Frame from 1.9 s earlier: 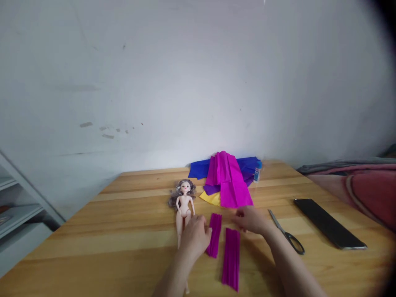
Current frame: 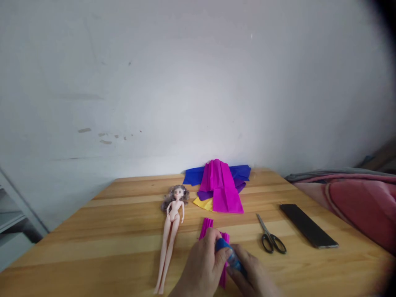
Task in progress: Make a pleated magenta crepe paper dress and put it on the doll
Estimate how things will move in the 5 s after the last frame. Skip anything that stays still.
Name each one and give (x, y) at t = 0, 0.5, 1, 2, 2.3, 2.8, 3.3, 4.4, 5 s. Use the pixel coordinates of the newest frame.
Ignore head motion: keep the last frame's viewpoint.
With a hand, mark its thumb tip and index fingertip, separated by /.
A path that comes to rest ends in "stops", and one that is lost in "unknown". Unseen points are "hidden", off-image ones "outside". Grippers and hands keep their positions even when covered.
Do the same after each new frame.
clear glue bottle with blue label: (235, 261) (232, 270) (235, 280) (234, 263) (244, 253) (259, 238) (239, 224) (235, 221) (212, 227)
blue glue bottle cap: (222, 246) (221, 251) (221, 257) (212, 231) (196, 224) (145, 217) stops
narrow magenta crepe paper strip: (205, 229) (205, 229) (205, 229) (205, 229) (205, 229) (205, 229) (205, 229) (205, 238) (199, 242)
left hand: (224, 248)/(222, 245) (224, 239)/(220, 250) (236, 257)/(225, 261) (210, 219)/(207, 236) (191, 214)/(195, 227) (147, 218)/(145, 220) (186, 236)/(187, 234) (197, 266)/(204, 253) (200, 267)/(204, 255)
right hand: (229, 269)/(223, 255) (225, 276)/(223, 264) outside/(218, 284) (221, 275)/(222, 264) unknown

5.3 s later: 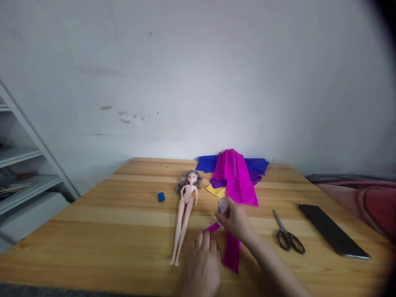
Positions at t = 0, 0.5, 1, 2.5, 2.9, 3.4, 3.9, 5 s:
clear glue bottle with blue label: (222, 210) (228, 208) (235, 203) (241, 200) (225, 210) (225, 209) (225, 212) (212, 217)
narrow magenta crepe paper strip: (214, 227) (217, 225) (220, 223) (221, 222) (215, 226) (216, 228) (214, 228) (207, 235)
right hand: (220, 215)/(221, 210) (224, 212)/(226, 211) (230, 206)/(233, 209) (234, 203)/(239, 208) (221, 214)/(223, 216) (220, 215)/(224, 217) (221, 218)/(224, 220) (210, 224)/(212, 223)

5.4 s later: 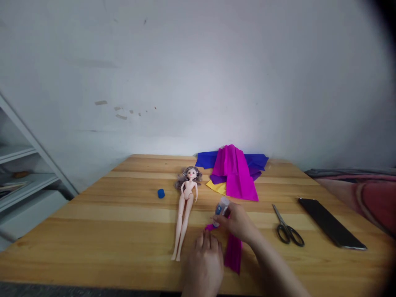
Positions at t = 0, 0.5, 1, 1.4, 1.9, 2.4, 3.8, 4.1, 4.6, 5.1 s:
clear glue bottle with blue label: (221, 210) (268, 196) (276, 207) (251, 208) (295, 203) stops
narrow magenta crepe paper strip: (211, 227) (222, 220) (225, 219) (214, 226) (214, 226) (226, 218) (223, 220) (224, 220) (225, 219) (228, 222)
left hand: (214, 244)/(215, 240) (214, 243)/(215, 237) (206, 217)/(210, 218) (253, 211)/(251, 208) (204, 210)/(207, 209) (208, 220)/(212, 222) (207, 224)/(210, 225) (206, 224)/(209, 227) (203, 224)/(207, 225) (222, 249)/(223, 250)
right hand: (218, 216)/(221, 217) (263, 195)/(262, 196) (285, 211)/(280, 204) (256, 215)/(250, 212) (289, 206)/(292, 205) (279, 216)/(278, 216) (239, 214)/(234, 216) (240, 215)/(235, 217) (242, 213)/(238, 213) (247, 216)/(243, 218)

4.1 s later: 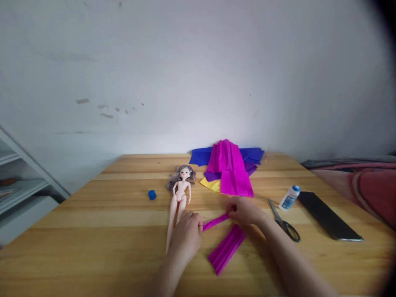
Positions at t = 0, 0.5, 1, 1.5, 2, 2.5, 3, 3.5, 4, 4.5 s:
wider pleated magenta crepe paper strip: (227, 248) (227, 248) (227, 248) (226, 248) (227, 246) (228, 248) (228, 247) (226, 240) (224, 235) (224, 236)
left hand: (198, 225)/(201, 228) (195, 226)/(199, 226) (214, 252)/(216, 252) (218, 264)/(219, 251) (215, 257)/(216, 254) (208, 254)/(213, 255) (217, 252)/(222, 247) (208, 237)/(211, 237) (206, 232)/(212, 235) (207, 239)/(214, 243)
right hand: (234, 213)/(229, 216) (236, 211)/(231, 212) (241, 214)/(237, 216) (245, 243)/(240, 248) (243, 229)/(238, 233) (243, 231)/(238, 234) (249, 235)/(242, 237) (243, 226)/(239, 229) stops

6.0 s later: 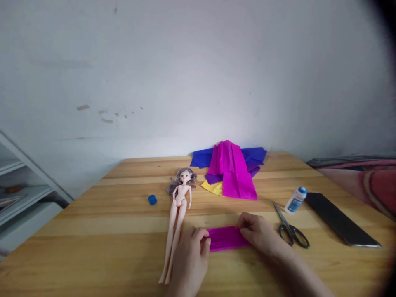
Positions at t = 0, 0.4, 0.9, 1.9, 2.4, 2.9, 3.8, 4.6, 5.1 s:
narrow magenta crepe paper strip: (223, 232) (226, 231) (222, 233) (224, 231) (224, 230) (224, 231) (220, 233) (209, 214) (207, 213)
wider pleated magenta crepe paper strip: (226, 243) (229, 242) (225, 244) (226, 242) (226, 241) (227, 241) (223, 243) (214, 217) (212, 215)
left hand: (205, 239)/(210, 238) (213, 239)/(217, 242) (203, 233)/(205, 240) (203, 232)/(204, 239) (203, 232)/(204, 239) (202, 232)/(204, 236) (194, 218)/(198, 217) (212, 204)/(213, 209) (213, 203)/(216, 203)
right hand: (247, 232)/(241, 232) (247, 233)/(241, 234) (246, 232)/(240, 233) (246, 230)/(243, 231) (245, 228)/(242, 228) (246, 227)/(246, 220) (240, 230)/(239, 232) (217, 197)/(215, 189) (217, 195)/(216, 192)

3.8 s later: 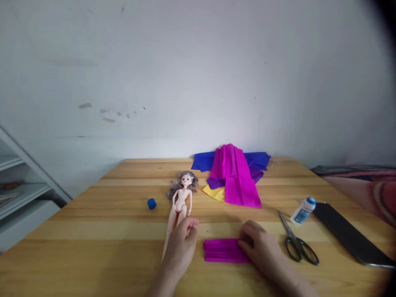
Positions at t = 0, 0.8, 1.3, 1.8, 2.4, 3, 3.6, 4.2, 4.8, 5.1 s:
narrow magenta crepe paper strip: (223, 244) (212, 223) (211, 222) (210, 223) (210, 224) (210, 226) stops
wider pleated magenta crepe paper strip: (225, 255) (217, 227) (215, 225) (215, 226) (216, 227) (216, 229) stops
left hand: (195, 227)/(199, 225) (215, 212)/(216, 217) (216, 211)/(219, 211) (211, 203)/(216, 209) (214, 207)/(216, 205) (214, 206)/(216, 210) stops
right hand: (244, 241)/(243, 243) (221, 205)/(219, 196) (220, 202)/(219, 199) (223, 204)/(223, 207) (221, 205)/(222, 208) (219, 206)/(222, 209) (220, 209)/(222, 211) (223, 212)/(222, 210) (220, 211)/(222, 212) (219, 211)/(219, 207)

